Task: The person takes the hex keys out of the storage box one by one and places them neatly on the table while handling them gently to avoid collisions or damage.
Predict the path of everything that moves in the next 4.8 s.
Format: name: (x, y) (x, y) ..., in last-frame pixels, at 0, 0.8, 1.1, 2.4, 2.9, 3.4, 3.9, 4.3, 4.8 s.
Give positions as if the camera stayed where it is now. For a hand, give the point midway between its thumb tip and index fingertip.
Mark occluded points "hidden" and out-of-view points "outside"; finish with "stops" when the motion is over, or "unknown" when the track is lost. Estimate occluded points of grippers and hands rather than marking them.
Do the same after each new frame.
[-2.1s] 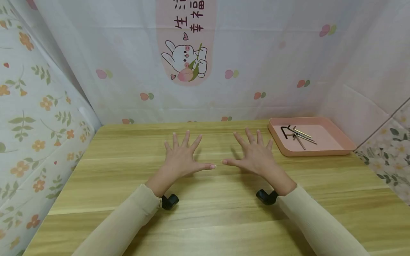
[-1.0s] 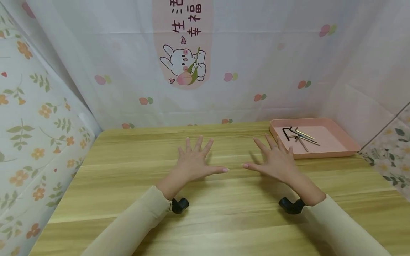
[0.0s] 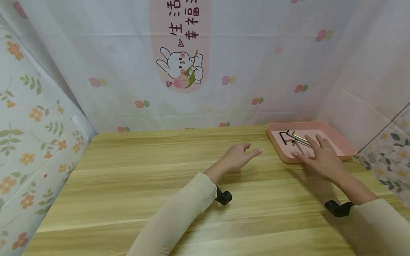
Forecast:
pink plastic tray: (311, 141) (311, 141) (311, 141) (309, 141) (306, 142) (295, 141) (277, 142) (265, 142) (249, 142)
left hand: (259, 147) (276, 146) (278, 146) (282, 144) (276, 144) (264, 144) (244, 144) (232, 144) (215, 145)
right hand: (303, 144) (336, 141) (345, 141) (360, 151) (356, 152) unknown

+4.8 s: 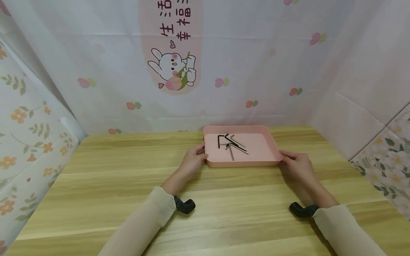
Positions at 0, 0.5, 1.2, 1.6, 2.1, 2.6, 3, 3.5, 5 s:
pink plastic tray: (242, 146) (224, 145) (215, 147) (215, 146) (213, 150) (211, 155) (210, 160) (209, 167) (209, 168)
left hand: (208, 148) (190, 149) (181, 148) (179, 145) (177, 148) (173, 155) (170, 160) (167, 166) (181, 150)
right hand: (283, 153) (263, 148) (253, 142) (252, 142) (252, 145) (251, 151) (251, 157) (251, 163) (248, 158)

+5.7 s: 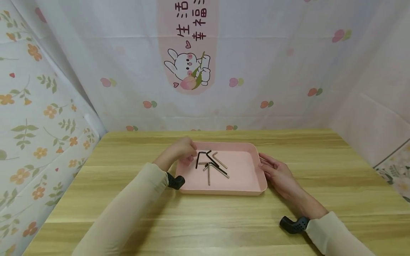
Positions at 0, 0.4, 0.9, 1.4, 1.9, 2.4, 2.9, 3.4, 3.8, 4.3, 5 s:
black hex key: (197, 158) (199, 158) (198, 158) (197, 159) (197, 157) (189, 155) (170, 156) (161, 162) stops
left hand: (199, 153) (201, 157) (197, 155) (201, 156) (202, 155) (192, 152) (173, 153) (166, 160) (163, 160) (162, 160) (164, 152)

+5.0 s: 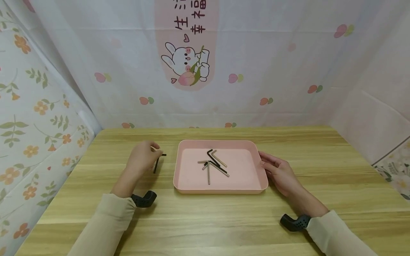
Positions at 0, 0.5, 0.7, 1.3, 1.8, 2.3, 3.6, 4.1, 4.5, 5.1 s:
silver hex key: (208, 174) (208, 174) (208, 174) (208, 174) (205, 174) (199, 174) (191, 159) (180, 156) (169, 152) (152, 155)
left hand: (162, 150) (186, 153) (197, 159) (206, 165) (207, 167) (205, 168) (196, 154) (186, 151) (175, 144) (157, 148)

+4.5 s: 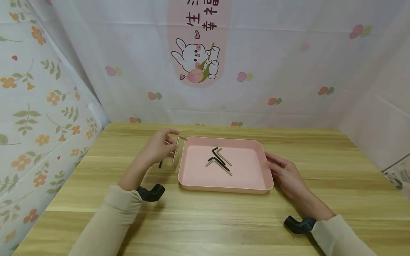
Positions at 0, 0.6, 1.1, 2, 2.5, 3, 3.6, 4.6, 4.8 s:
silver hex key: (176, 148) (159, 150) (160, 153) (161, 156) stops
left hand: (181, 140) (163, 144) (161, 149) (162, 151) (164, 148) (173, 142) (200, 139) (216, 149) (217, 152)

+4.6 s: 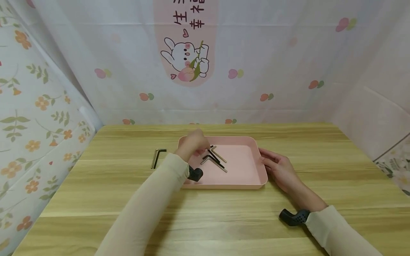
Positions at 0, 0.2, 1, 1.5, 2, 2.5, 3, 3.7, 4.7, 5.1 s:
black hex key: (213, 155) (213, 155) (210, 158) (210, 158) (209, 156) (210, 152) (200, 150) (169, 147) (151, 151) (151, 152)
left hand: (210, 148) (211, 150) (215, 150) (214, 152) (213, 148) (217, 147) (207, 145) (175, 140) (154, 147) (154, 148)

